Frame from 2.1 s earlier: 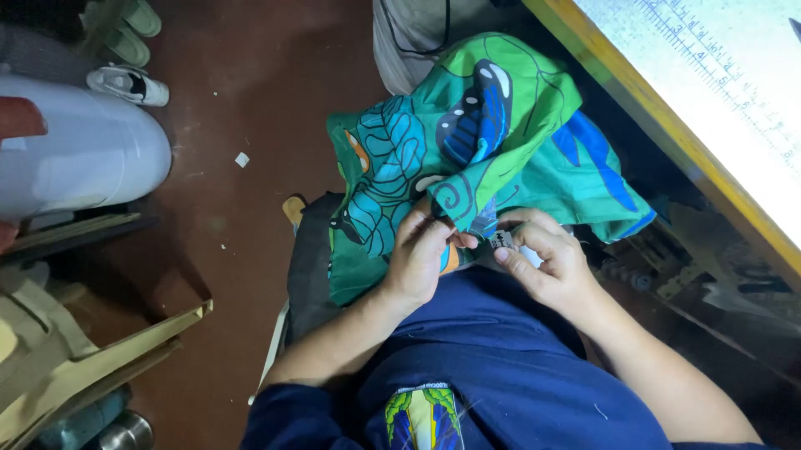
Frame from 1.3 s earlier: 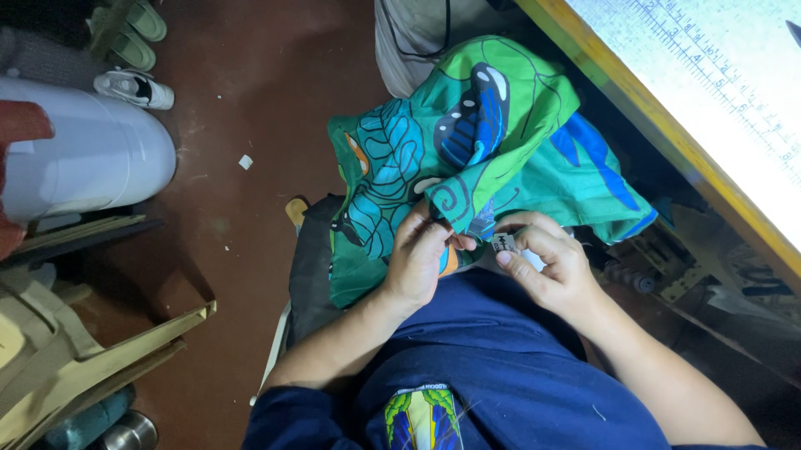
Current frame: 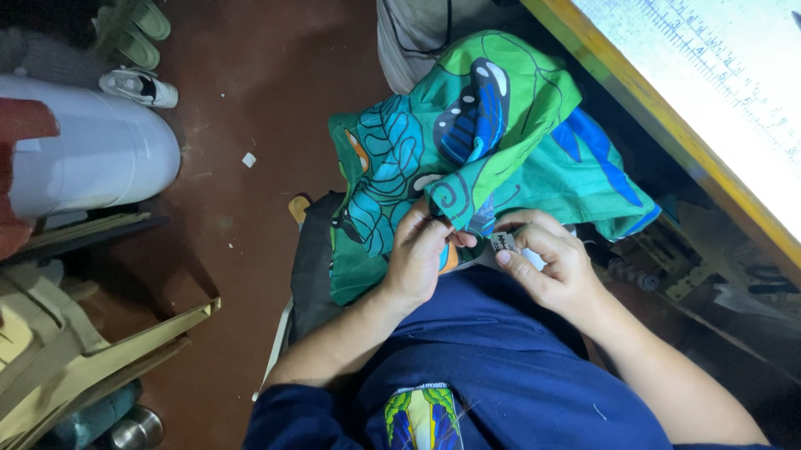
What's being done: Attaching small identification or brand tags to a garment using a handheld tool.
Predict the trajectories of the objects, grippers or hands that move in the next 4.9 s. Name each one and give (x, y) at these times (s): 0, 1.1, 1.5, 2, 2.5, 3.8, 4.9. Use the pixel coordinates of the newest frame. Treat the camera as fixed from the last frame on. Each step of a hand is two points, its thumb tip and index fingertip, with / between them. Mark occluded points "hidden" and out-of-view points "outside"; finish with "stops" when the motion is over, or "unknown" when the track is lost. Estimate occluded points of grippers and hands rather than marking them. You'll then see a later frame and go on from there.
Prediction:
metal razor blade: (503, 243) (505, 243) (506, 243) (512, 237) (530, 237) (524, 240) (487, 237)
left hand: (453, 216)/(461, 219) (453, 215)/(462, 216) (452, 215)/(461, 214) (452, 218)/(459, 222) (451, 235)/(444, 232) (464, 195)/(452, 157) (460, 220)/(451, 187)
right hand: (496, 251)/(512, 260) (499, 252)/(515, 260) (500, 251)/(517, 261) (505, 246)/(525, 257) (517, 245)/(537, 254) (515, 249)/(532, 265) (484, 247)/(503, 259)

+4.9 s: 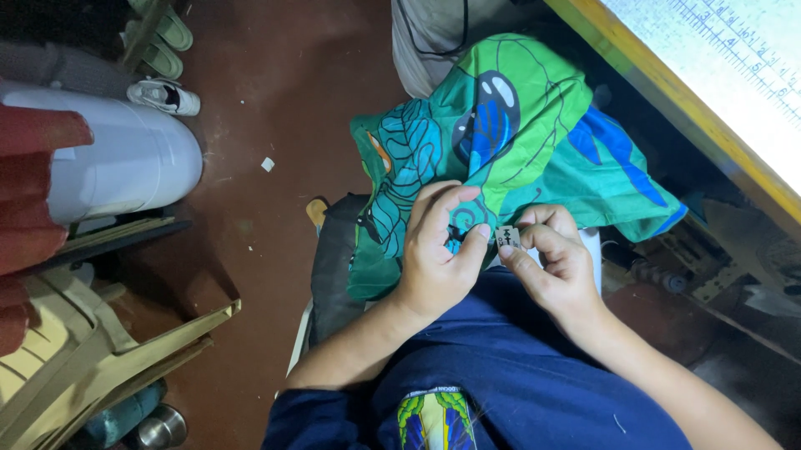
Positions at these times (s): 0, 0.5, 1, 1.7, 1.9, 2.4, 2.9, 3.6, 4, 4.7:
left hand: (480, 220)/(471, 188) (465, 217)/(459, 184) (464, 228)/(460, 192) (461, 230)/(458, 193) (457, 230)/(455, 191) (445, 219)/(441, 185) (443, 202)/(440, 186) (456, 205)/(452, 197) stops

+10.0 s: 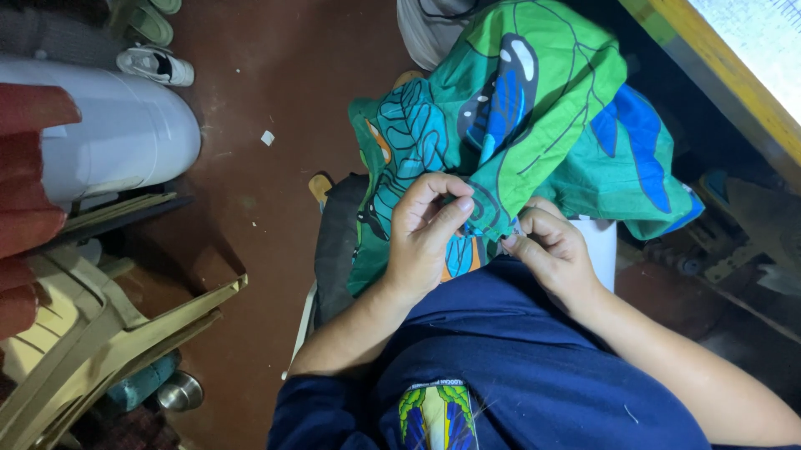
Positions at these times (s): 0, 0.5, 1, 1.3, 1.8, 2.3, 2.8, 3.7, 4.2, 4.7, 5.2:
metal razor blade: (516, 228) (515, 229) (514, 230) (515, 230) hidden hidden hidden hidden (515, 230) (526, 226) (512, 248)
left hand: (471, 198)/(469, 193) (471, 195)/(470, 190) (473, 195)/(470, 189) (472, 196)/(469, 190) (472, 198)/(469, 192) (473, 199)/(470, 192) (474, 198)/(473, 193) (477, 201)/(476, 195) (474, 200)/(474, 193) (465, 200)/(469, 191) (487, 206)/(480, 207)
right hand: (503, 238)/(523, 251) (502, 238)/(522, 251) (504, 236)/(521, 250) (501, 237)/(521, 250) (502, 238)/(520, 248) (500, 237)/(519, 248) (501, 237)/(517, 248) (502, 238)/(516, 250) (502, 235)/(520, 249) (521, 237)/(533, 251) (511, 258)/(529, 266)

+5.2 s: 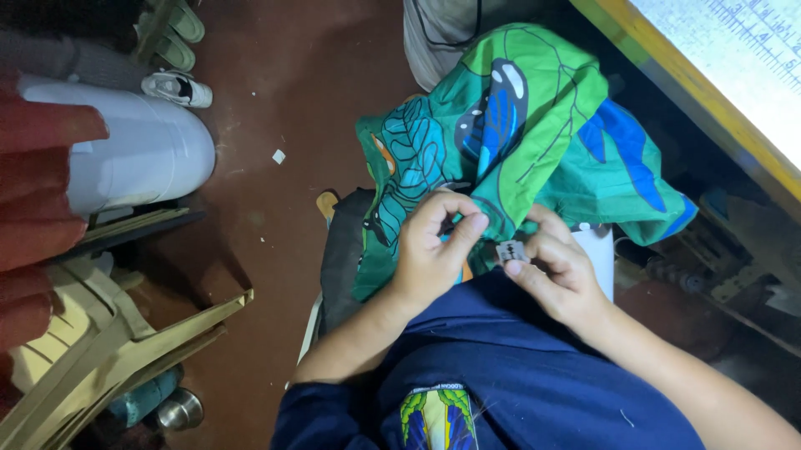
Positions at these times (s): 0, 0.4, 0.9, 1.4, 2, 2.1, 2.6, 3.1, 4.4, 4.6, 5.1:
green butterfly-print garment: (511, 144) (512, 154) (511, 152) (518, 152) (515, 158) stops
metal razor blade: (511, 252) (518, 242) (553, 236) (579, 211) (532, 241) (529, 243) (514, 245) (536, 234) (505, 249) stops
left hand: (485, 211)/(479, 212) (406, 169)/(409, 160) (500, 246)/(494, 215) (509, 213)/(505, 203) (486, 235)/(483, 228) (484, 235)/(481, 228) (482, 236)/(479, 232) (458, 232)/(460, 227) (449, 241)/(449, 232) (444, 241)/(444, 231) (442, 240)/(444, 231)
right hand: (509, 262)/(527, 270) (510, 250)/(528, 263) (547, 243)/(556, 263) (565, 222)/(574, 235) (524, 249)/(543, 265) (520, 249)/(539, 267) (512, 248)/(528, 264) (533, 238)/(549, 256) (502, 254)/(520, 268) stops

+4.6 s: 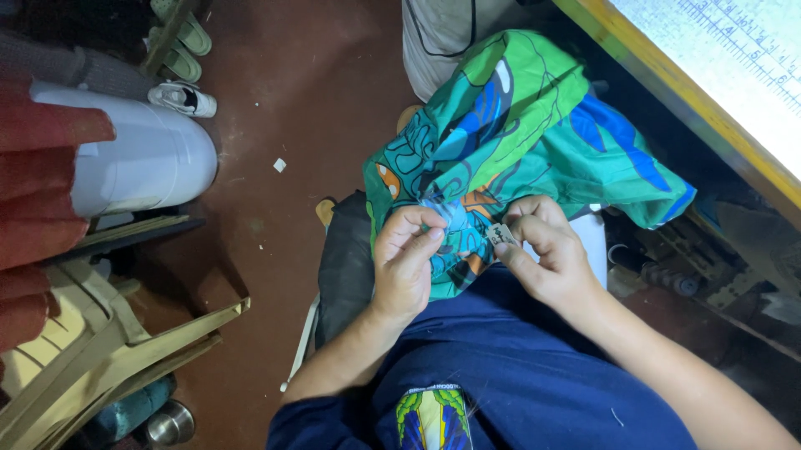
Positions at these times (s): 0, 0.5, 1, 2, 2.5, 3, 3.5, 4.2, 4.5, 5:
green butterfly-print garment: (508, 153) (511, 152) (511, 153) (513, 168) (516, 170) (517, 166) (517, 158) (519, 163) stops
metal razor blade: (501, 236) (499, 239) (496, 240) (569, 205) (610, 193) (604, 189) (569, 207) (554, 237) (551, 241) (546, 240)
left hand: (440, 227)/(440, 219) (439, 226)/(441, 219) (443, 231)/(443, 222) (398, 148)/(400, 129) (514, 194)/(449, 108) (424, 152)/(402, 142) (542, 298)/(528, 273) (500, 230)/(503, 241) (500, 232)/(509, 232) (503, 235)/(513, 230)
right hand: (499, 241)/(519, 254) (499, 244)/(517, 256) (493, 247)/(513, 257) (565, 213)/(577, 231) (604, 201)/(613, 225) (596, 202)/(600, 223) (559, 212)/(566, 232) (546, 247)/(565, 266) (548, 244)/(568, 267) (542, 242)/(559, 265)

